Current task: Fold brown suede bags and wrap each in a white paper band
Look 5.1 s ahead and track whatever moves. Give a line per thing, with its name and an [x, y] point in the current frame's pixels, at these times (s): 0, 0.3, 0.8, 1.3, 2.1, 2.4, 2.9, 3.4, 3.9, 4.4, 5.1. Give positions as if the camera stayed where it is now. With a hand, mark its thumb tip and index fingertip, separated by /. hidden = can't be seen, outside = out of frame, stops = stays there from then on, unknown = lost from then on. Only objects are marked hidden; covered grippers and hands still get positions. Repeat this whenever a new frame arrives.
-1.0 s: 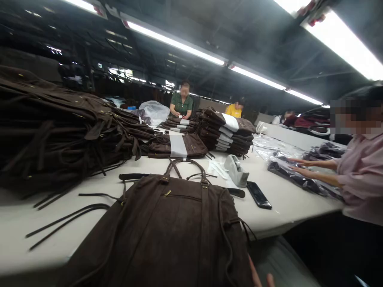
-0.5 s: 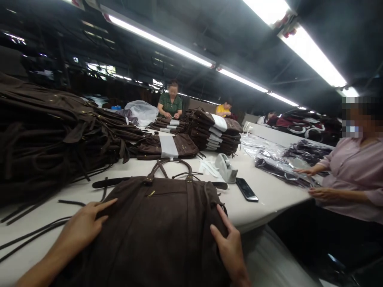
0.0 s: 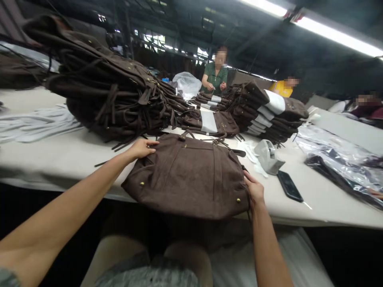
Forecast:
brown suede bag: [190, 175] [194, 180] [192, 166] [187, 168] [183, 161] [185, 159] [193, 160] [193, 157] [190, 167] [191, 161] [188, 167]
left hand: [159, 147]/[158, 144] [154, 170]/[149, 155] [145, 135]/[151, 135] [136, 148]/[143, 148] [139, 148]/[142, 146] [150, 155]/[153, 149] [162, 173]/[161, 160] [160, 146]/[160, 146] [153, 148]/[152, 148] [157, 183]/[154, 172] [169, 192]/[165, 187]
right hand: [240, 174]/[244, 171] [244, 174]/[247, 171] [248, 160]/[250, 156] [237, 172]/[233, 168] [228, 173]/[233, 174] [227, 171]/[234, 172] [229, 182]/[233, 176] [212, 193]/[217, 184] [205, 212]/[214, 194] [234, 168]/[243, 172] [230, 183]/[225, 169]

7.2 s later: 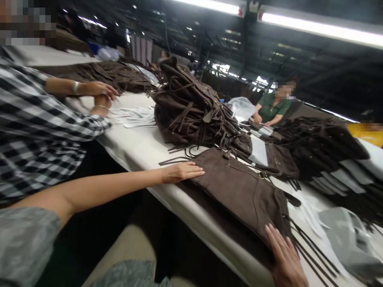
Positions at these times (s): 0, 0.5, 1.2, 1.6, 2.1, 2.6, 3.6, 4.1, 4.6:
brown suede bag: [236, 194] [233, 187] [235, 186] [226, 192] [224, 189] [222, 190] [222, 194] [225, 191] [224, 189]
left hand: [191, 175]/[205, 176] [194, 194]/[217, 188] [204, 184]/[223, 190] [188, 187]/[208, 199] [191, 190]/[209, 199] [205, 215]/[218, 200] [200, 193]/[204, 188] [274, 216]/[273, 214] [273, 248]/[289, 238]
right hand: [288, 264]/[271, 234] [279, 243]/[266, 210] [281, 251]/[261, 213] [276, 269]/[252, 230] [260, 218]/[271, 193] [237, 221]/[243, 207] [289, 273]/[283, 279] [297, 268]/[294, 285] [299, 248]/[279, 244]

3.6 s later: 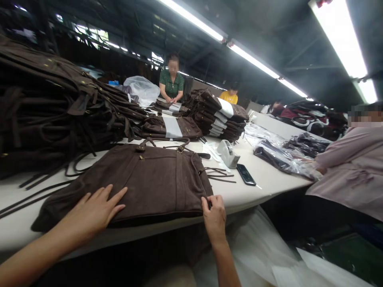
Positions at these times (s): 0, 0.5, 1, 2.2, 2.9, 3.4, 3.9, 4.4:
brown suede bag: [144, 185] [143, 181] [142, 180] [139, 186] [164, 185] [148, 189] [155, 189] [152, 199]
left hand: [116, 204]/[123, 194] [189, 171]/[190, 170] [194, 192]/[200, 177] [190, 197]/[199, 185] [164, 185]/[168, 182] [124, 199]/[137, 189] [83, 174]/[81, 181] [34, 219]/[24, 220]
right hand: [205, 197]/[205, 203] [206, 191]/[208, 201] [202, 180]/[195, 186] [198, 156]/[196, 157] [185, 159]/[191, 155] [146, 161]/[149, 156] [155, 158]/[153, 159] [150, 165]/[146, 166]

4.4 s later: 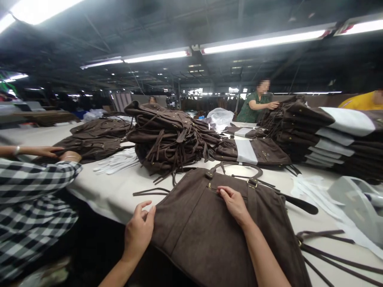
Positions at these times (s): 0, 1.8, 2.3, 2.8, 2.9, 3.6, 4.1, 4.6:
brown suede bag: [218, 231] hidden [293, 255] [293, 255] [293, 255] [213, 227] [217, 224] [210, 213]
right hand: [219, 189]/[215, 188] outside unknown

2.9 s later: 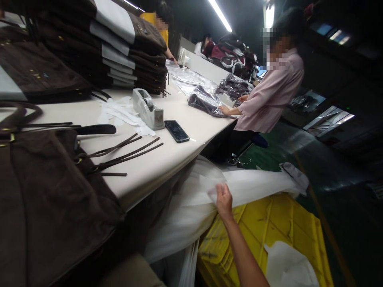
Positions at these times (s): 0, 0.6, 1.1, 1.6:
white paper band: [251, 185] outside hidden hidden
right hand: [217, 184]/[214, 188] outside outside/[51, 274] [10, 274]/[25, 282]

